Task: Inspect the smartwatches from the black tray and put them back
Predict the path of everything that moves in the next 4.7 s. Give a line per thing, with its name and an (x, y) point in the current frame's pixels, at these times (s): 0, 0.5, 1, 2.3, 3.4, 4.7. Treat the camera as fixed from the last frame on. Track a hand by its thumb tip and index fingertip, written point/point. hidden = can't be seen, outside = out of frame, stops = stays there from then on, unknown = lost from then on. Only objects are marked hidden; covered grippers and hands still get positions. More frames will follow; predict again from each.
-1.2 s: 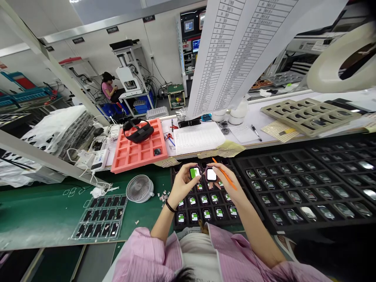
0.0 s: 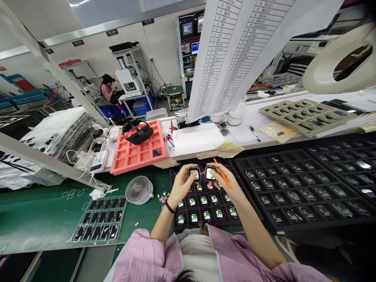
orange stick tool: (223, 174) (222, 174) (223, 174) (220, 178) (220, 179) (256, 196)
purple smartwatch: (194, 174) (194, 174) (193, 174) (205, 180) (203, 183) (206, 181)
left hand: (197, 172)/(197, 167) (198, 172)/(198, 167) (197, 172)/(197, 167) (207, 185)/(212, 172) (212, 188)/(214, 173) (211, 188)/(210, 170)
right hand: (210, 171)/(207, 166) (206, 176)/(206, 165) (210, 172)/(207, 163) (210, 176)/(204, 165) (208, 182)/(201, 166) (252, 183)/(227, 190)

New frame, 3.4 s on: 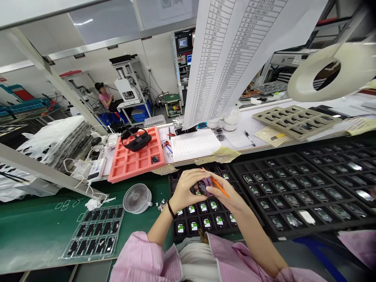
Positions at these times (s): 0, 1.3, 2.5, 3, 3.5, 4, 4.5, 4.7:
orange stick tool: (217, 184) (251, 199) (249, 202) (224, 183) (222, 182) (225, 181) (221, 178) (217, 175)
purple smartwatch: (201, 188) (203, 186) (203, 186) (199, 182) (196, 181) (196, 178) (190, 175) (188, 173)
purple smartwatch: (207, 185) (207, 185) (207, 184) (204, 180) (203, 179) (208, 176) (205, 174) (201, 173)
left hand: (210, 194)/(211, 178) (209, 193)/(207, 175) (209, 194)/(208, 175) (204, 187)/(204, 172) (210, 188)/(206, 172) (206, 187)/(197, 171) (192, 176)/(190, 168) (190, 177)/(189, 169)
right hand: (206, 187)/(199, 171) (247, 186)/(224, 194) (239, 188)/(219, 195) (208, 181)/(217, 185) (206, 180)/(220, 185) (210, 177)/(223, 185) (204, 178)/(219, 182) (201, 177)/(217, 181)

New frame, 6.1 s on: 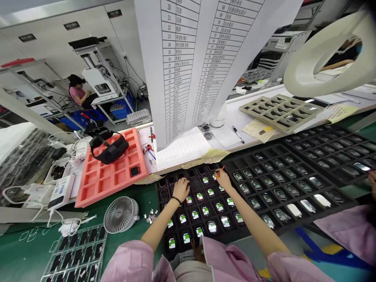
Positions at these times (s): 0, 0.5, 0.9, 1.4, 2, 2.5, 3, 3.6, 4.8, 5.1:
orange stick tool: (221, 172) (220, 171) (223, 178) (231, 192) (242, 212) (246, 224) (246, 228) (256, 234) (235, 212) (222, 204)
purple smartwatch: (206, 180) (204, 179) (198, 176) (200, 189) (202, 203) (201, 211) (199, 217) (197, 224) (188, 204) (181, 199)
purple smartwatch: (216, 177) (216, 176) (214, 176) (216, 189) (224, 211) (224, 218) (225, 223) (232, 223) (217, 208) (207, 199)
left hand: (188, 187)/(190, 183) (206, 186)/(205, 176) (203, 178)/(196, 170) (202, 189)/(201, 182) (202, 205)/(202, 195) (205, 219)/(202, 203) (209, 241)/(200, 208) (210, 258)/(197, 211) (190, 211)/(188, 193) (180, 203)/(182, 188)
right hand: (216, 172)/(215, 172) (215, 171)/(214, 172) (214, 178)/(212, 171) (220, 189)/(215, 181) (229, 209)/(220, 199) (232, 222)/(222, 204) (232, 229)/(222, 209) (235, 242)/(230, 210) (220, 212)/(214, 195) (208, 211)/(205, 188)

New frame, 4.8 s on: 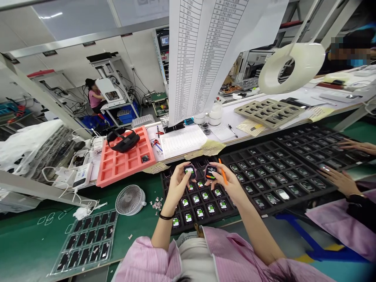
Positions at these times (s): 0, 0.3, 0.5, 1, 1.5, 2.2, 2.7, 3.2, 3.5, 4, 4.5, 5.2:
orange stick tool: (223, 172) (214, 168) (213, 167) (217, 166) (215, 166) (216, 167) (215, 168) stops
purple smartwatch: (190, 172) (184, 170) (182, 169) (186, 171) (187, 168) (187, 171) (188, 170) (190, 174) (189, 171) (188, 173) (189, 166) (186, 166)
purple smartwatch: (211, 172) (204, 168) (202, 167) (206, 169) stops
left hand: (191, 170)/(190, 163) (184, 167)/(185, 161) (181, 167)/(182, 161) (183, 165)/(187, 164) (191, 171)/(187, 160) (188, 169)/(188, 164) (191, 172)/(188, 162) (190, 168)/(191, 168) (194, 172)/(191, 164) (190, 165)/(190, 167) (192, 171)/(188, 159) (190, 166)/(188, 158)
right hand: (213, 171)/(209, 164) (204, 172)/(202, 160) (203, 168)/(200, 160) (208, 163)/(204, 162) (205, 170)/(203, 159) (207, 165)/(203, 163) (205, 170)/(204, 161) (205, 165)/(204, 164) (202, 171)/(201, 162) (201, 165)/(201, 164) (200, 173)/(200, 159) (204, 165)/(202, 159)

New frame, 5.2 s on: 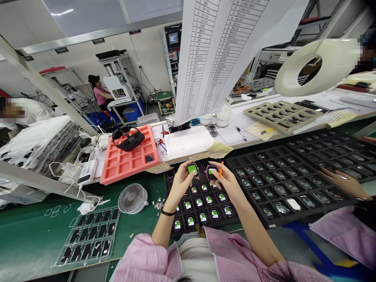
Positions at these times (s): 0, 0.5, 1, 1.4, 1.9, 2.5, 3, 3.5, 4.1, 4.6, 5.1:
orange stick tool: (220, 173) (222, 171) (217, 174) (217, 179) (217, 181) (246, 172) (251, 188) (247, 187) (245, 189) (221, 178) (222, 176)
purple smartwatch: (192, 169) (193, 168) (203, 178) (202, 183) (204, 184) (202, 180) (204, 181) (203, 181) (203, 179) (201, 176) (197, 176)
purple smartwatch: (212, 172) (214, 171) (211, 175) (208, 180) (209, 182) (206, 178) (208, 179) (208, 179) (207, 178) (206, 174) (206, 174)
left hand: (196, 170)/(194, 161) (196, 173)/(192, 160) (208, 185)/(208, 170) (207, 189)/(210, 171) (209, 191)/(212, 173) (207, 189)/(206, 170) (209, 189)/(209, 171) (206, 188)/(208, 172) (207, 189)/(209, 172) (206, 183)/(208, 166) (211, 184)/(206, 165)
right hand: (211, 170)/(208, 162) (215, 168)/(210, 162) (210, 172)/(204, 165) (209, 180)/(203, 169) (208, 183)/(202, 174) (238, 167)/(227, 162) (247, 181)/(226, 188) (239, 181)/(222, 186) (235, 183)/(219, 189) (204, 181)/(217, 180) (208, 177)/(222, 181)

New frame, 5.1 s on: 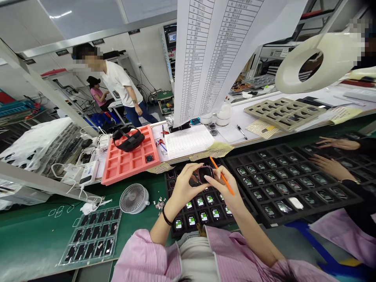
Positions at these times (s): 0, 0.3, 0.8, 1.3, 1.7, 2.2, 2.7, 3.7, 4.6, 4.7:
orange stick tool: (222, 175) (223, 174) (223, 171) (207, 171) (205, 174) (188, 187) (186, 187) (200, 174) stops
purple smartwatch: (197, 175) (195, 168) (185, 166) (190, 175) hidden hidden hidden hidden hidden hidden
purple smartwatch: (206, 174) (209, 171) (209, 166) (204, 173) (201, 178) hidden hidden hidden hidden hidden
purple smartwatch: hidden hidden hidden (175, 193) (175, 194) (175, 195) (171, 188) (173, 175) (177, 180) (176, 180)
purple smartwatch: hidden hidden hidden hidden (186, 191) (186, 193) (183, 191) (190, 178) stops
left hand: (210, 183)/(206, 164) (202, 177)/(194, 161) (185, 170)/(178, 159) (193, 177)/(193, 174) (182, 180)/(184, 178) (177, 200)/(175, 193) (177, 193)/(172, 186) (177, 178)/(174, 169) (175, 177)/(177, 172) (176, 178)/(177, 172)
right hand: (207, 177)/(221, 180) (211, 172)/(220, 178) (210, 171)/(224, 178) (200, 172)/(207, 175) (199, 175)/(202, 178) (187, 191)/(184, 191) (183, 190)/(181, 191) (191, 180)/(189, 171) stops

